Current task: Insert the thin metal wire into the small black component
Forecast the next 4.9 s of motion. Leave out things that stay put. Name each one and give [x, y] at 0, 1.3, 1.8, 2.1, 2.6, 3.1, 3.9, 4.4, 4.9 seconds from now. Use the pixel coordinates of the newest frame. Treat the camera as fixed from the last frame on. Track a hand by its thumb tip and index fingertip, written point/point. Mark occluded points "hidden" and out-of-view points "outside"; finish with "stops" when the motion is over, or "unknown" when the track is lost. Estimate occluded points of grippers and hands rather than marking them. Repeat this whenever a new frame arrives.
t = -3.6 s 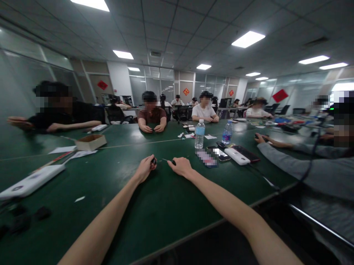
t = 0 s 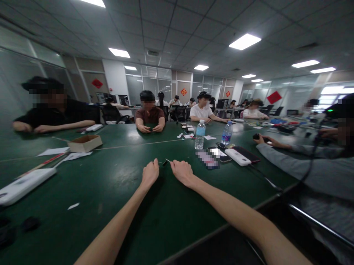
small screwdriver with dark handle: [170, 163] [171, 163] [173, 164] [174, 162] [174, 160] [173, 159] [172, 152] [168, 159] [169, 161]
small black component: [154, 163] [163, 166] [164, 167] [165, 166] [165, 163] [166, 162] [157, 156] stops
left hand: [158, 160]/[159, 168] [162, 161]/[163, 169] [164, 163]/[164, 170] [166, 162]/[166, 168] [166, 161]/[168, 166] [166, 157]/[170, 164] [158, 150]/[161, 155] [156, 151]/[160, 158] [157, 151]/[161, 153]
right hand: [171, 162]/[174, 166] [164, 167]/[164, 165] [165, 169]/[166, 169] [165, 167]/[166, 168] [165, 166]/[169, 167] [163, 167]/[170, 165] [171, 153]/[171, 156] [168, 161]/[167, 159] [168, 161]/[167, 161]

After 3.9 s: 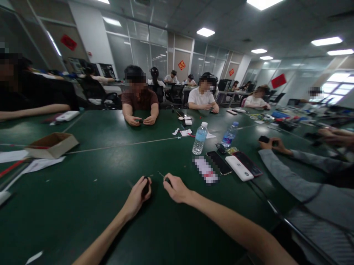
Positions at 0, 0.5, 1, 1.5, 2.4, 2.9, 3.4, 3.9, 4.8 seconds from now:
small screwdriver with dark handle: [165, 179] [161, 187] [162, 190] [163, 192] [160, 191] [161, 191] [169, 182] [164, 192] [164, 192]
left hand: [148, 179]/[152, 184] [145, 177]/[150, 185] [146, 178]/[152, 176] [146, 179]/[152, 178] [146, 180]/[149, 178] [146, 178]/[148, 175] [145, 180]/[150, 177] [143, 180]/[150, 181] [147, 182]/[152, 181]
right hand: [165, 182]/[164, 184] [160, 192]/[159, 186] [161, 192]/[159, 188] [162, 192]/[161, 191] [157, 191]/[161, 193] [158, 190]/[160, 194] [167, 181]/[166, 186] [161, 193]/[162, 193] [160, 194]/[162, 194]

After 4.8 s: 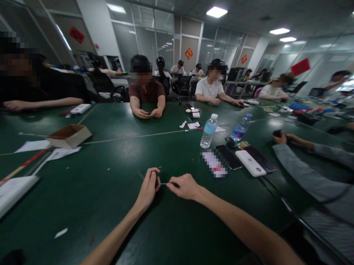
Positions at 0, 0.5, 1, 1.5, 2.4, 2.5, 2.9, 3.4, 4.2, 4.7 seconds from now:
small screwdriver with dark handle: [173, 184] [170, 185] [176, 170] [173, 180] [169, 189] [169, 188] [169, 187] [170, 187] [178, 166] [172, 179]
small black component: [157, 180] [155, 180] [166, 185] [156, 182] [151, 181] [151, 180] [151, 180] [153, 180] [169, 190] [153, 180]
left hand: [156, 173]/[161, 172] [155, 173]/[158, 171] [166, 179]/[169, 176] [154, 174]/[163, 175] [152, 173]/[156, 176] [152, 172]/[157, 175] [150, 172]/[155, 173] [150, 173]/[154, 173] [167, 183]/[169, 180] [153, 172]/[159, 173]
right hand: [169, 185]/[170, 185] [167, 184]/[168, 187] [176, 169]/[175, 177] [170, 179]/[169, 183] [165, 190]/[166, 189] [165, 189]/[166, 188] [165, 188]/[166, 187] [166, 188]/[166, 189] [178, 166]/[176, 175] [171, 180]/[170, 179]

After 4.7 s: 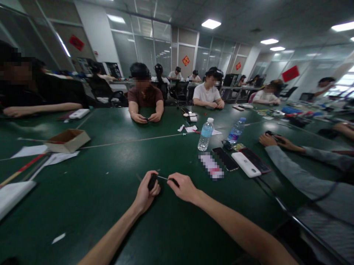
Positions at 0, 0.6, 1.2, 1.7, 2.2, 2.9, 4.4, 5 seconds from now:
small screwdriver with dark handle: [171, 180] [170, 183] [167, 184] [167, 185] [170, 187] [169, 188] [149, 242] [172, 178]
small dark insert piece: hidden hidden hidden hidden hidden hidden [142, 243] [162, 181]
left hand: [152, 174]/[158, 175] [148, 174]/[158, 175] [148, 174]/[156, 177] [151, 176]/[157, 180] [150, 176]/[162, 183] [150, 175]/[162, 185] [147, 173]/[157, 178] [150, 174]/[159, 179]
right hand: [170, 181]/[168, 181] [168, 186]/[166, 182] [167, 185]/[165, 182] [167, 188]/[165, 185] [172, 190]/[168, 188] [171, 190]/[169, 189] [155, 234]/[139, 237] [164, 183]/[165, 182]

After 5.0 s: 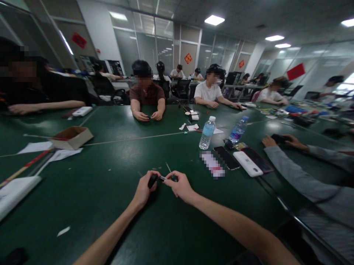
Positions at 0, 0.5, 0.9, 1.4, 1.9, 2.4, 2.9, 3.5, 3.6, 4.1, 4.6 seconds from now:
small screwdriver with dark handle: [173, 176] [169, 181] stops
small black component: [152, 180] [156, 181] [157, 182] [158, 182] [160, 183] stops
left hand: [151, 172]/[160, 177] [155, 174]/[161, 177] [156, 175]/[162, 176] [157, 175]/[164, 177] [158, 176]/[165, 179] [159, 177]/[166, 180] [162, 178]/[166, 181] [163, 179]/[167, 181] [163, 179]/[167, 180] [159, 177]/[166, 180] [159, 177]/[166, 181]
right hand: [165, 180]/[166, 180] [161, 189]/[162, 179] [160, 190]/[162, 178] stops

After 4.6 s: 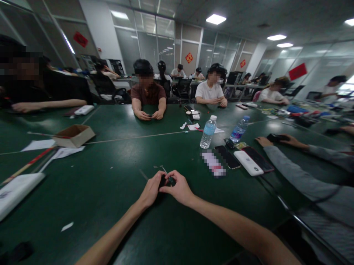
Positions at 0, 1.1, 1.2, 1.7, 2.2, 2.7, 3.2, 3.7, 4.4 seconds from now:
left hand: [161, 174]/[168, 179] [167, 180]/[168, 177] [166, 180]/[168, 177] [162, 177]/[167, 175] [161, 174]/[167, 175] [161, 174]/[168, 175] [160, 175]/[166, 173] [159, 175]/[167, 173] [158, 174]/[168, 170]
right hand: [161, 190]/[167, 178] [161, 190]/[166, 177] [160, 191]/[166, 176] [159, 193]/[164, 176] [159, 192]/[164, 175] [160, 192]/[163, 174] [162, 189]/[163, 172] [163, 188]/[163, 172] [166, 180]/[165, 175]

